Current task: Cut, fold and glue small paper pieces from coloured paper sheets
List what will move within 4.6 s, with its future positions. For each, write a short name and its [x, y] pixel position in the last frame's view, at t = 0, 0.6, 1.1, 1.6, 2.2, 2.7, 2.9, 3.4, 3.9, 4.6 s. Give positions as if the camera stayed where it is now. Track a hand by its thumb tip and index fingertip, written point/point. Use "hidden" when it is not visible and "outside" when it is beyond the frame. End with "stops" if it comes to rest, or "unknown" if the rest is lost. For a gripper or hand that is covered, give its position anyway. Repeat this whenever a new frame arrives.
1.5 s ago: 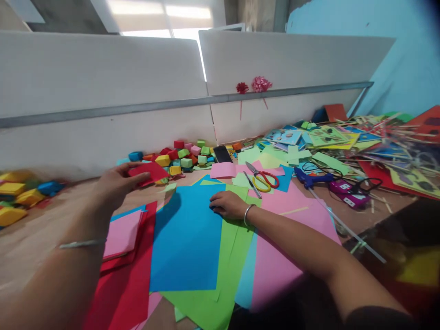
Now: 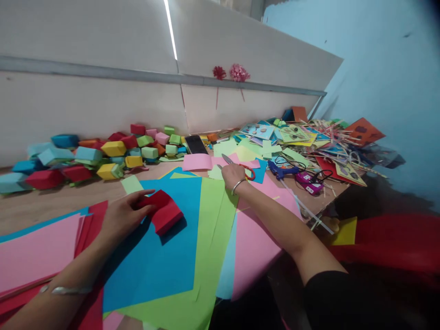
small red paper piece: [162, 211] [165, 206] [167, 207] [165, 209] [167, 208] [166, 209] [167, 208] [168, 215] [168, 222] [169, 222]
slim silver and black craft knife: [222, 170] [199, 195] [202, 198] [200, 196] [200, 205] [198, 209] [196, 209] [196, 211] [200, 218] [196, 221]
left hand: [157, 203]/[153, 194] [151, 201]/[152, 197] [151, 202]/[153, 199] [152, 203]/[152, 200] [153, 203]/[152, 200] [159, 202]/[151, 199] [161, 205]/[150, 182] [164, 211]/[165, 208] [171, 212]/[168, 206] [183, 226]/[182, 216]
right hand: [224, 175]/[226, 172] [213, 191]/[206, 193] [213, 193]/[208, 196] [213, 192]/[208, 193] [208, 199]/[202, 201] [203, 205]/[200, 205] [203, 206]/[201, 206] [205, 206]/[202, 206] [211, 211]/[209, 211] [203, 215]/[195, 222]

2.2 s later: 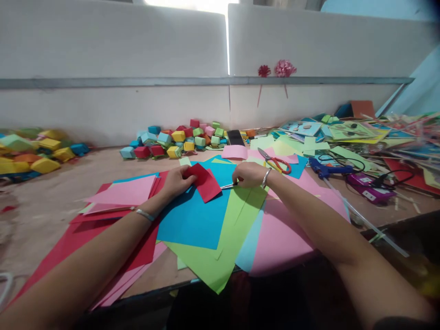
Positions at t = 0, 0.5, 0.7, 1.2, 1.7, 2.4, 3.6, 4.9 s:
small red paper piece: [205, 182] [205, 182] [206, 181] [205, 185] [205, 189] [205, 188] [205, 191] [162, 185]
slim silver and black craft knife: [231, 185] [229, 189] [227, 189] [227, 190] [230, 197] [226, 197] [216, 204] [247, 194]
left hand: [196, 177]/[195, 175] [200, 177]/[195, 175] [202, 180]/[196, 161] [203, 184]/[204, 184] [208, 186]/[206, 183] [215, 199]/[216, 192] [210, 196]/[214, 191] [197, 178]/[203, 175]
right hand: [239, 183]/[233, 184] [234, 188]/[232, 188] [234, 189]/[232, 189] [236, 190]/[233, 189] [240, 194]/[239, 194] [233, 196]/[226, 201] [225, 202]/[218, 205] unknown

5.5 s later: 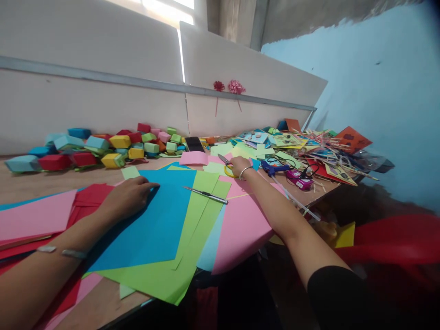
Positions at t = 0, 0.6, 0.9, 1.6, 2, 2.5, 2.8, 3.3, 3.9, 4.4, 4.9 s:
small light green paper piece: [214, 169] [216, 168] [217, 169] [219, 152] [173, 185] [175, 165] [179, 172] [175, 173] [182, 175] [184, 177] [182, 179]
left hand: [151, 187]/[159, 185] [142, 179]/[150, 171] [160, 187]/[173, 181] [182, 189]/[187, 186] [154, 169]/[179, 171] [175, 191]/[186, 185] [167, 179]/[163, 179] [163, 179]/[158, 182] [156, 176]/[149, 161] [162, 179]/[166, 177] [161, 177]/[151, 189]
right hand: [231, 170]/[232, 166] [224, 175]/[223, 173] [225, 174]/[226, 173] [228, 150]/[223, 151] [184, 199]/[183, 203] [191, 179]/[183, 175] [198, 173]/[201, 176] [199, 175]/[204, 177] [199, 171]/[201, 159] [199, 165]/[204, 169] [198, 164]/[204, 168]

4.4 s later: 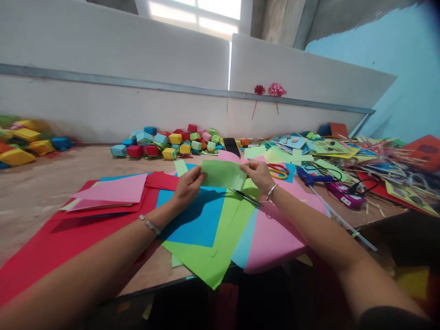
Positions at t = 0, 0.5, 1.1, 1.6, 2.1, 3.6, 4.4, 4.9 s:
slim silver and black craft knife: [245, 197] [245, 197] [245, 197] [245, 197] [245, 197] [245, 197] [243, 196] [237, 174]
small light green paper piece: [223, 174] [221, 176] [224, 174] [225, 177] [227, 178] [225, 175] [209, 169] [196, 186]
left hand: [206, 174]/[208, 172] [206, 171]/[197, 181] [208, 173]/[201, 182] [207, 173]/[199, 183] [210, 175]/[203, 184] [207, 173]/[198, 183] [194, 163]/[192, 166] [184, 174]/[182, 174]
right hand: [238, 165]/[240, 169] [238, 163]/[241, 168] [241, 161]/[248, 169] [241, 159]/[246, 170] [239, 160]/[249, 170] [242, 162]/[243, 169] [236, 191]/[240, 188] [245, 178]/[238, 177]

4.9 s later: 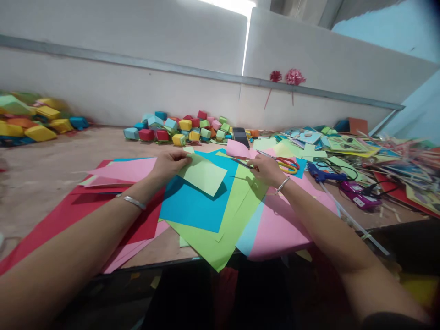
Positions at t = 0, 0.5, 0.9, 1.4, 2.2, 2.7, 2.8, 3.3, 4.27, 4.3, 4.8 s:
slim silver and black craft knife: [246, 164] [237, 166] [238, 165] [237, 170] [237, 189] [232, 192] [232, 192] [231, 194] [225, 199] [225, 200] [217, 207]
small light green paper piece: [204, 173] [206, 176] [206, 176] [205, 176] [208, 187] [208, 192] stops
left hand: [193, 160]/[191, 160] [194, 159]/[193, 157] [193, 157]/[194, 156] [191, 157]/[193, 154] [198, 165]/[203, 158] [214, 179]/[216, 177] [220, 191]/[220, 188] [219, 205]/[225, 190] [204, 213]/[222, 190] stops
right hand: [253, 169]/[246, 168] [248, 162]/[242, 165] [250, 159]/[242, 162] [247, 163]/[240, 167] [243, 184]/[231, 188] [244, 186]/[232, 192] [243, 186]/[232, 192] [242, 190]/[231, 196] [234, 198]/[225, 203] [234, 198]/[225, 203] [228, 207]/[216, 210]

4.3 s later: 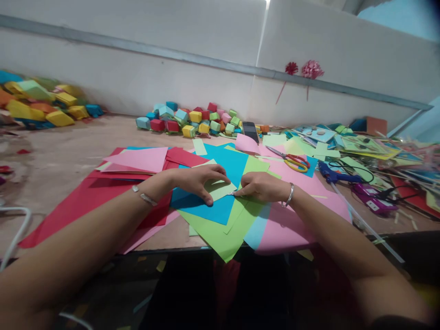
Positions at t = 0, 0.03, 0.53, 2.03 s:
slim silver and black craft knife: [233, 193] [233, 193] [225, 200] [267, 172]
left hand: [212, 205]/[231, 184] [212, 205]/[231, 184] [213, 206]/[229, 185] [206, 165]/[217, 164]
right hand: [242, 193]/[233, 196] [242, 193]/[233, 196] [236, 201]/[224, 203] [227, 189]/[232, 194]

